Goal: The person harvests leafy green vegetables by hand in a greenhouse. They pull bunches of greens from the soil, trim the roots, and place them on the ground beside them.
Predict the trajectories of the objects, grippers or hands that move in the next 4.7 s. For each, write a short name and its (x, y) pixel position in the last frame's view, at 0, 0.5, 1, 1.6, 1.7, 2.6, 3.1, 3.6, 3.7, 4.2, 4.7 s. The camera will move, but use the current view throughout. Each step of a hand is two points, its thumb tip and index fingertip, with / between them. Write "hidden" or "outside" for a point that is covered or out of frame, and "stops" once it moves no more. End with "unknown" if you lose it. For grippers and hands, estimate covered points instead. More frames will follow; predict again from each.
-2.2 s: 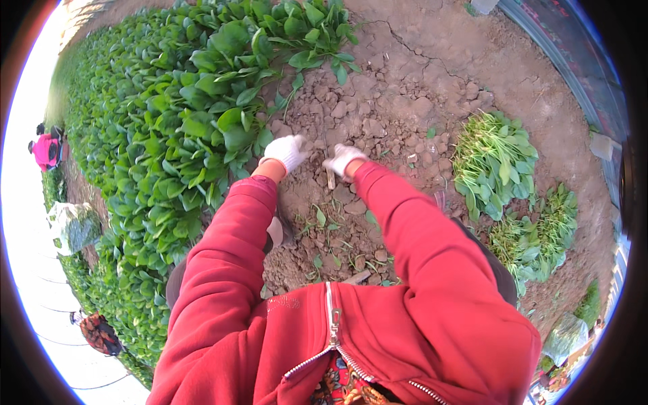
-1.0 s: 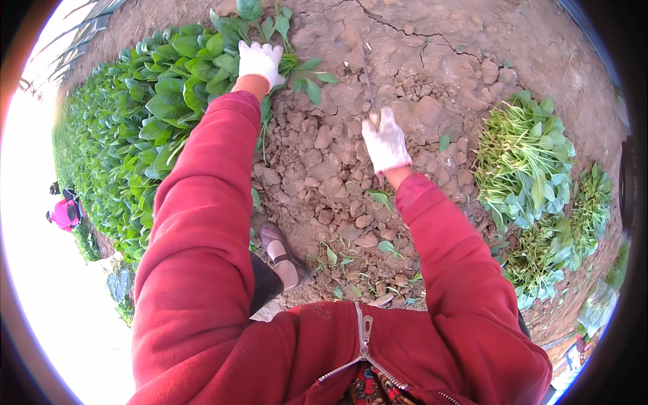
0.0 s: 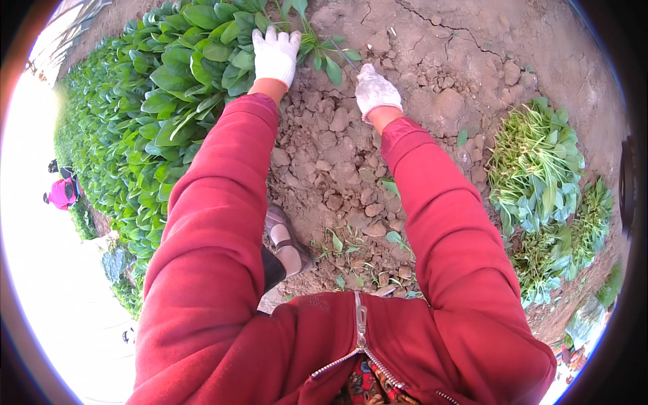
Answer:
bunch of leafy spinach: (273, 38) (266, 42) (267, 42) (262, 39) (259, 38) (259, 43) (253, 48) (247, 49) (240, 56) (176, 202) (210, 306)
small wooden-handled hoe: (353, 67) (351, 73) (348, 63) (338, 82) (339, 69) (323, 60) (331, 57) (373, 87) (376, 104) (342, 114) (342, 114)
left hand: (288, 45)/(293, 32) (281, 56)/(289, 35) (277, 56)/(284, 41) (268, 53)/(273, 35) (272, 60)/(271, 35) (263, 51)/(263, 47) (258, 54)/(259, 46) (256, 55)/(248, 46) (250, 63)/(240, 54) (169, 205)/(168, 171) (206, 326)/(206, 294)
right hand: (364, 78)/(366, 78) (352, 92)/(361, 91) (346, 75)/(351, 73) (340, 100)/(350, 96) (340, 90)/(351, 88) (329, 80)/(331, 75) (328, 77)/(340, 74) (359, 112)/(370, 111) (363, 134)/(372, 129) (330, 160)/(344, 137) (238, 289)/(227, 253)

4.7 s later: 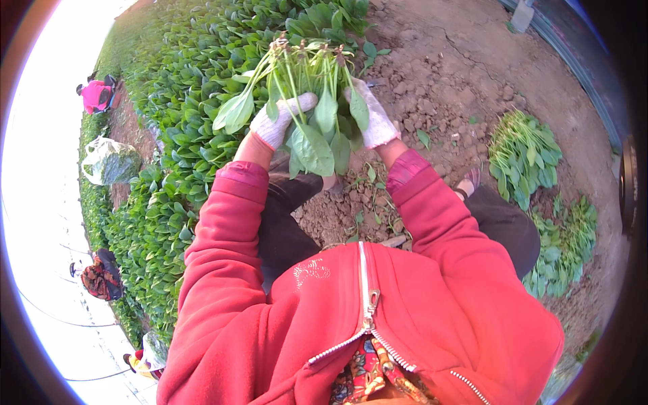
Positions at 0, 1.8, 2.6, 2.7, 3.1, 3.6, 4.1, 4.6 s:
bunch of leafy spinach: (306, 103) (355, 151) (349, 155) (349, 155) (350, 158) (346, 157) (344, 161) (341, 149)
left hand: (310, 96)/(316, 88) (365, 149)/(363, 149) (360, 157)/(360, 148) (361, 157)/(361, 148) (361, 158)/(360, 148) (353, 155)/(353, 145) (351, 150)/(346, 139) (345, 142)/(346, 135)
right hand: (348, 87)/(345, 76) (400, 109)/(402, 106) (377, 121)/(378, 103) (372, 122)/(375, 100) (380, 100)/(383, 96) (397, 85)/(401, 77) (352, 120)/(347, 106) (377, 97)/(371, 83)

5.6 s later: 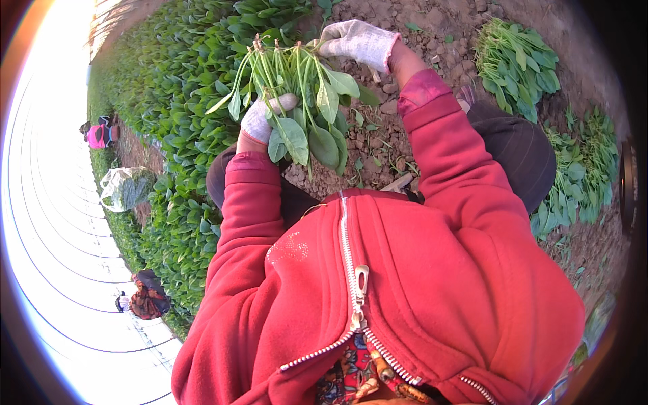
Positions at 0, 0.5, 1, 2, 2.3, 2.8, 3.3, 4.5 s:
bunch of leafy spinach: (301, 99) (299, 98) (300, 83) (511, 115) (550, 196) (546, 185) stops
left hand: (293, 98)/(300, 76) (295, 92)/(300, 75) (304, 90)/(293, 75) (275, 83)/(264, 67) (275, 90)/(274, 82) (291, 98)/(292, 95) (297, 104)/(299, 104) (311, 107)/(311, 102)
right hand: (322, 52)/(321, 53) (333, 25)/(345, 24) (280, 72)/(320, 33) unknown

